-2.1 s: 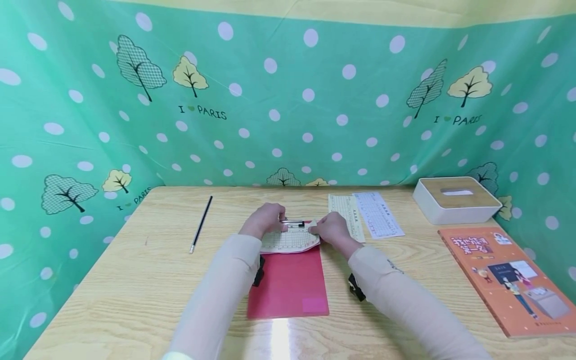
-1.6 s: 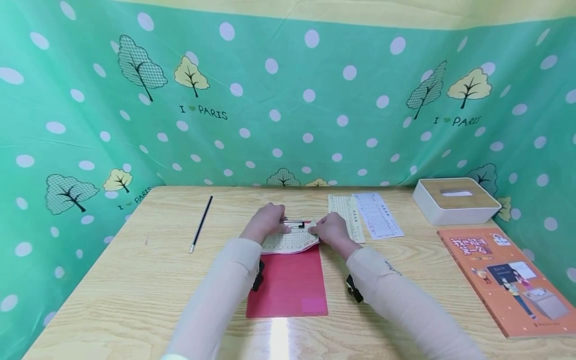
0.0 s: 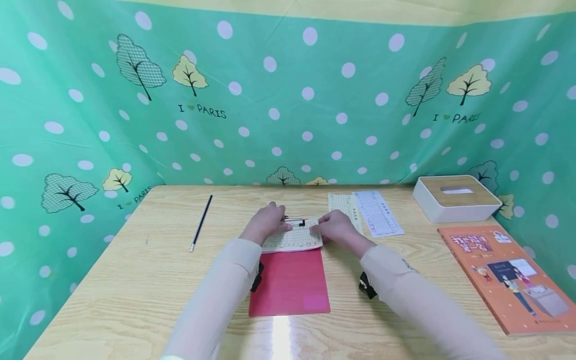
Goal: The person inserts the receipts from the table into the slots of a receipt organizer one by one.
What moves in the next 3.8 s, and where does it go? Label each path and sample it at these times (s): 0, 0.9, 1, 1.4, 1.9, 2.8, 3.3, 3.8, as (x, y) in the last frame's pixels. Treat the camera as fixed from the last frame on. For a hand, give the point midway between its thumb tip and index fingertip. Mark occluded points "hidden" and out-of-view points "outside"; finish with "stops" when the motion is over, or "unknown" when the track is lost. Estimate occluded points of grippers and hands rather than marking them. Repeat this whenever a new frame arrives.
pale yellow receipt: (345, 211) (344, 216) (343, 215) (345, 216) (347, 215) (339, 209) (323, 239) (301, 244)
right hand: (312, 231) (355, 234) (354, 234) (355, 234) (357, 233) (353, 203) (346, 228) (322, 235)

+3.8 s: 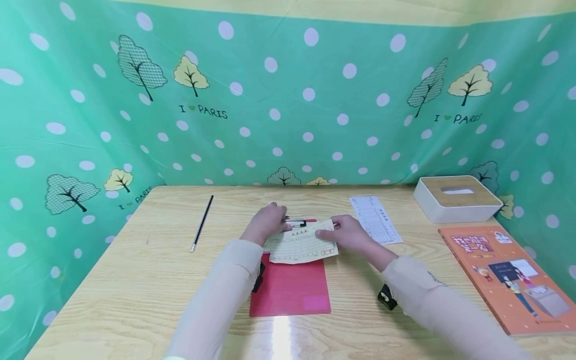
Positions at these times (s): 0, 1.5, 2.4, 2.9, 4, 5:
pale yellow receipt: (301, 244) (290, 243) (291, 240) (290, 240) (294, 238) (297, 238)
right hand: (323, 235) (301, 237) (302, 235) (301, 232) (314, 235) (314, 235)

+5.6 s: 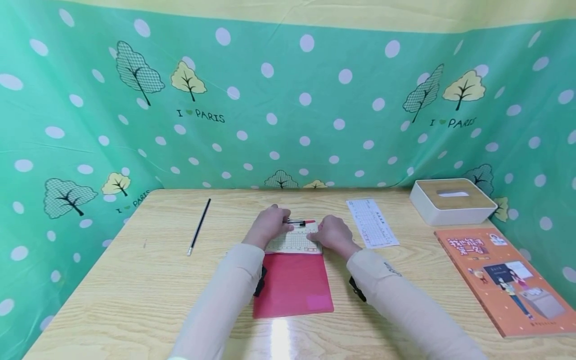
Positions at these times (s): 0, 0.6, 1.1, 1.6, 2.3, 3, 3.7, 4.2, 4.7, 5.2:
red clipboard receipt organizer: (292, 276) (291, 279) (292, 280) (291, 279) (292, 280) (292, 279) (292, 279) (292, 280) (290, 286) (292, 288)
bluish white receipt: (372, 222) (372, 222) (372, 222) (372, 222) (369, 222) (369, 222) (371, 217) (356, 217) (325, 253) (298, 258)
right hand: (312, 240) (313, 238) (334, 224) (379, 225) (384, 243) (386, 236) (384, 228) (372, 217) (341, 240) (315, 246)

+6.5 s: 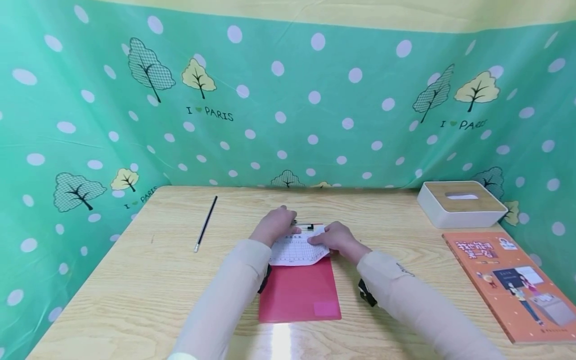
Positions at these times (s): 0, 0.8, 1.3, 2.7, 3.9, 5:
right hand: (311, 243) (311, 240) (308, 240) (331, 236) (322, 234) (324, 233)

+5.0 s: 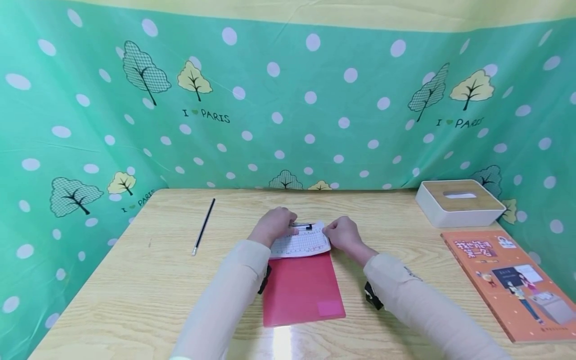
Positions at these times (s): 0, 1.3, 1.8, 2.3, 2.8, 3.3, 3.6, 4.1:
right hand: (322, 234) (326, 233) (319, 236) (319, 236) (315, 227) (308, 239) stops

